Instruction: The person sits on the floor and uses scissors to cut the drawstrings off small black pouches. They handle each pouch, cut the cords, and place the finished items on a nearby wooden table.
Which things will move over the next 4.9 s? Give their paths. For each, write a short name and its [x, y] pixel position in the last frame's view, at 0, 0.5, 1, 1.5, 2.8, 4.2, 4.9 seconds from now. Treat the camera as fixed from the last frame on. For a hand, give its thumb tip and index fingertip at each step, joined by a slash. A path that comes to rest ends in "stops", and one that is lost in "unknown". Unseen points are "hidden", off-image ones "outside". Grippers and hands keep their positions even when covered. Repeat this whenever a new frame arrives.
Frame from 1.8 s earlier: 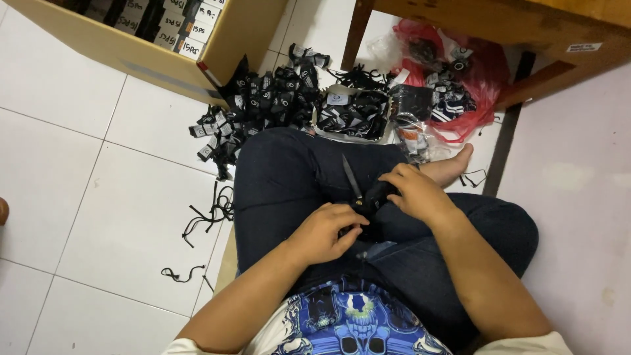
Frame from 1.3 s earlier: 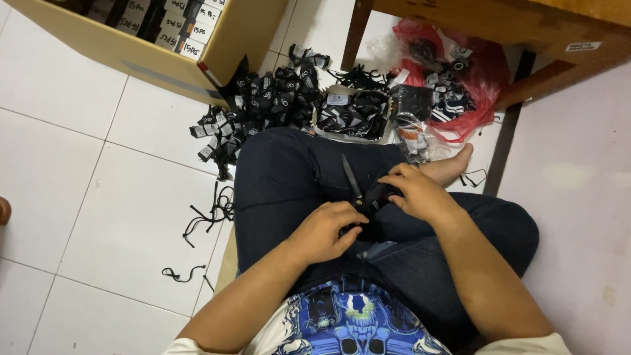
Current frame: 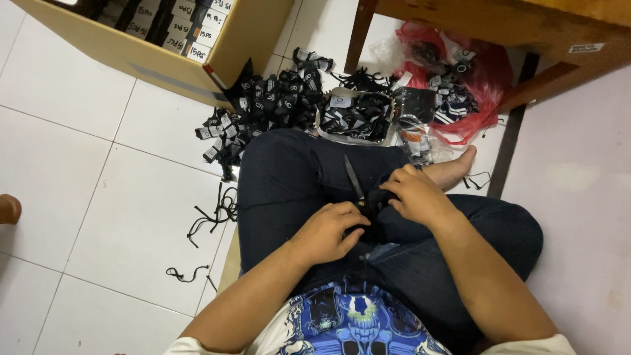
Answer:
left hand: [362, 230]/[369, 225] [362, 230]/[368, 223] [362, 227]/[368, 222] [361, 228]/[367, 219] [364, 220]/[369, 206] [390, 210]/[394, 197] [382, 203]/[386, 200]
right hand: [393, 203]/[385, 190] [392, 204]/[387, 191] [393, 203]/[389, 194] [392, 203]/[379, 194] [401, 205]/[393, 200] [363, 230]/[388, 165] [364, 234]/[379, 172]

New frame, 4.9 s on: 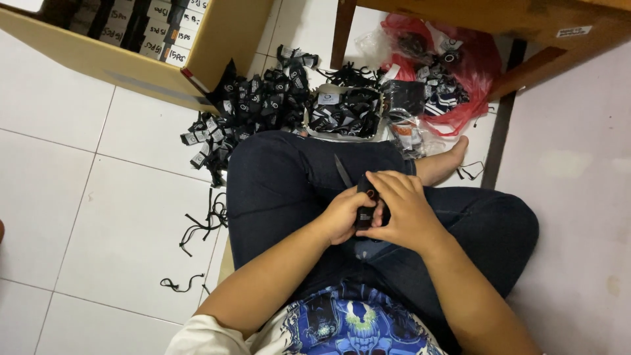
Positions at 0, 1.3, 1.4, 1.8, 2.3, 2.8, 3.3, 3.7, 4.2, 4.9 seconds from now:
stack of black tags with orange logo: [367, 202] [375, 198] [376, 199] [378, 201] [379, 197] [376, 185] [372, 187] [372, 187] [369, 184] [367, 184]
left hand: [373, 202]/[376, 198] [366, 213]/[382, 184] [367, 213]/[384, 183] [368, 217]/[388, 189] [377, 209]/[390, 200] [372, 195]/[384, 170] [376, 199]/[379, 166] [375, 194]/[376, 164] [371, 186]/[365, 162] [376, 194]/[364, 161]
right hand: [356, 234]/[367, 171] [385, 208]/[387, 198] [384, 207]/[382, 194] [389, 205]/[387, 200] [389, 198]/[386, 195] [378, 188]/[393, 162] [383, 186]/[391, 179] [378, 186]/[387, 176] [380, 186]/[385, 167] [380, 182]/[381, 177]

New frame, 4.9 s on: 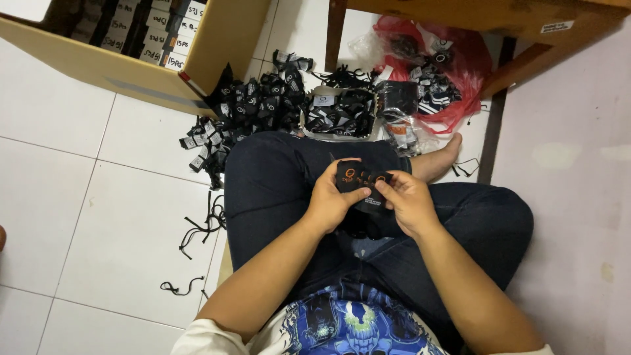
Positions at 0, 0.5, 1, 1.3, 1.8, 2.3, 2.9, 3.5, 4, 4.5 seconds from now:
left hand: [371, 193]/[358, 161] [362, 182]/[355, 163] [366, 187]/[358, 161] [365, 187]/[358, 162] [361, 182]/[359, 167] [362, 185]/[357, 161] [366, 188]/[360, 162] [358, 183]/[359, 163] stops

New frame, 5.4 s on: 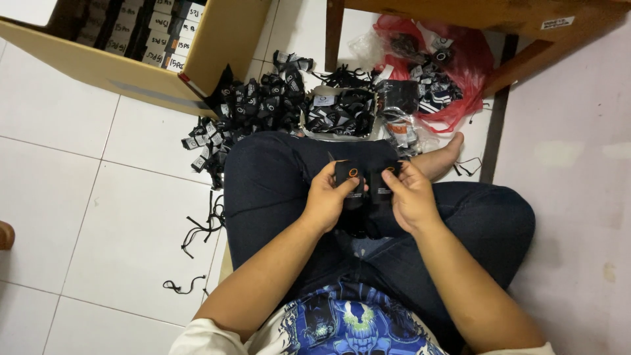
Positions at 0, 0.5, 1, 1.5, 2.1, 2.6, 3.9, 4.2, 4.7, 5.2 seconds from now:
stack of black tags with orange logo: [373, 182] [367, 182] [373, 178] [369, 181] [367, 184] [368, 181] [442, 164] [451, 159] [448, 166] [421, 179]
left hand: [359, 180]/[356, 167] [360, 182]/[357, 165] [357, 177]/[351, 163] [364, 185]/[357, 166] [365, 184]/[358, 168] [361, 183]/[356, 169] [366, 187]/[376, 166] [362, 228]/[371, 227] [374, 240]/[374, 240] [378, 185]/[371, 173]
right hand: [384, 174]/[385, 163] [375, 177]/[374, 168] [394, 169]/[393, 158] [379, 175]/[382, 162] [375, 180]/[373, 170] [378, 178]/[377, 168] [447, 153]/[446, 154] [458, 145]/[455, 147] [455, 155]/[452, 159] [423, 172]/[421, 162]

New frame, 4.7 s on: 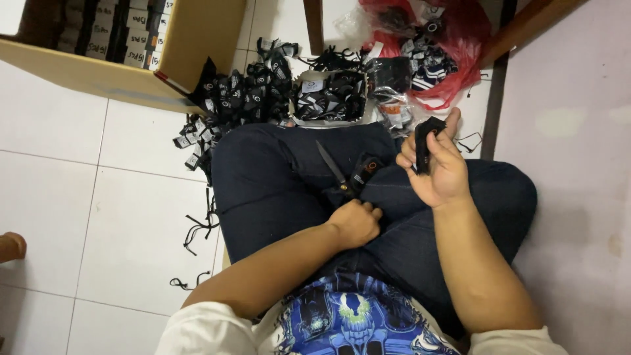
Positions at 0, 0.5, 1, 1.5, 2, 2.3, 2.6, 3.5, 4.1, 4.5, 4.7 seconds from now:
stack of black tags with orange logo: [425, 144] [400, 161] [388, 170] [396, 154] [417, 147] [404, 151] [401, 155] [367, 164] [359, 163] [354, 159] [349, 163]
small stack of black tags with orange logo: [367, 171] [367, 171] [337, 173] [345, 172] hidden hidden hidden hidden hidden hidden hidden
left hand: [366, 225]/[365, 225] [360, 170]/[352, 158] [329, 144]/[353, 150] [359, 173]/[364, 148] [378, 187]/[383, 160] [381, 164]/[383, 131] [391, 170]/[391, 141] [364, 160]/[364, 144] [350, 155]/[352, 135] [353, 156]/[338, 135] [346, 152]/[346, 134]
right hand: [431, 131]/[428, 137] [401, 152]/[399, 142] [382, 170]/[381, 159] [386, 148]/[384, 141] [427, 140]/[418, 137] [419, 134]/[397, 131] [413, 139]/[393, 132] [370, 168]/[372, 136] [363, 165]/[363, 141] [357, 162]/[354, 147] [346, 173]/[353, 144]

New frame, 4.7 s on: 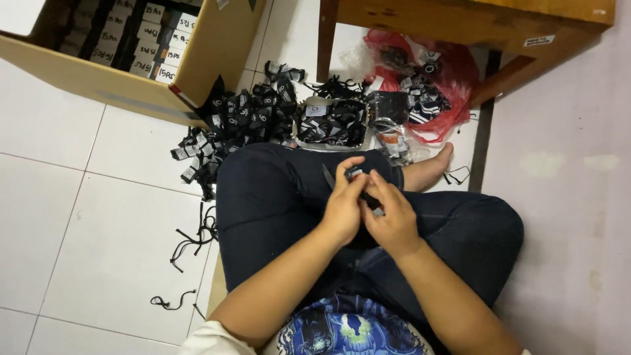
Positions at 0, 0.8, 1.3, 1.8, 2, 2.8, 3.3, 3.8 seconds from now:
stack of black tags with orange logo: [365, 187] [353, 189] [366, 193] [371, 189] [369, 195] [285, 226] [273, 223] [265, 226]
left hand: [361, 176]/[362, 159] [357, 175]/[359, 169] [368, 201]/[368, 164] [368, 205]/[368, 159] [372, 219]/[359, 154] [255, 233]/[254, 220] [250, 228]/[250, 227] [241, 235]/[247, 226]
right hand: [361, 196]/[373, 170] [351, 213]/[353, 207] [367, 205]/[374, 188] [367, 199]/[379, 181] [378, 191]/[380, 194] [292, 219]/[296, 215] [284, 216]/[288, 206] [273, 217]/[277, 208]

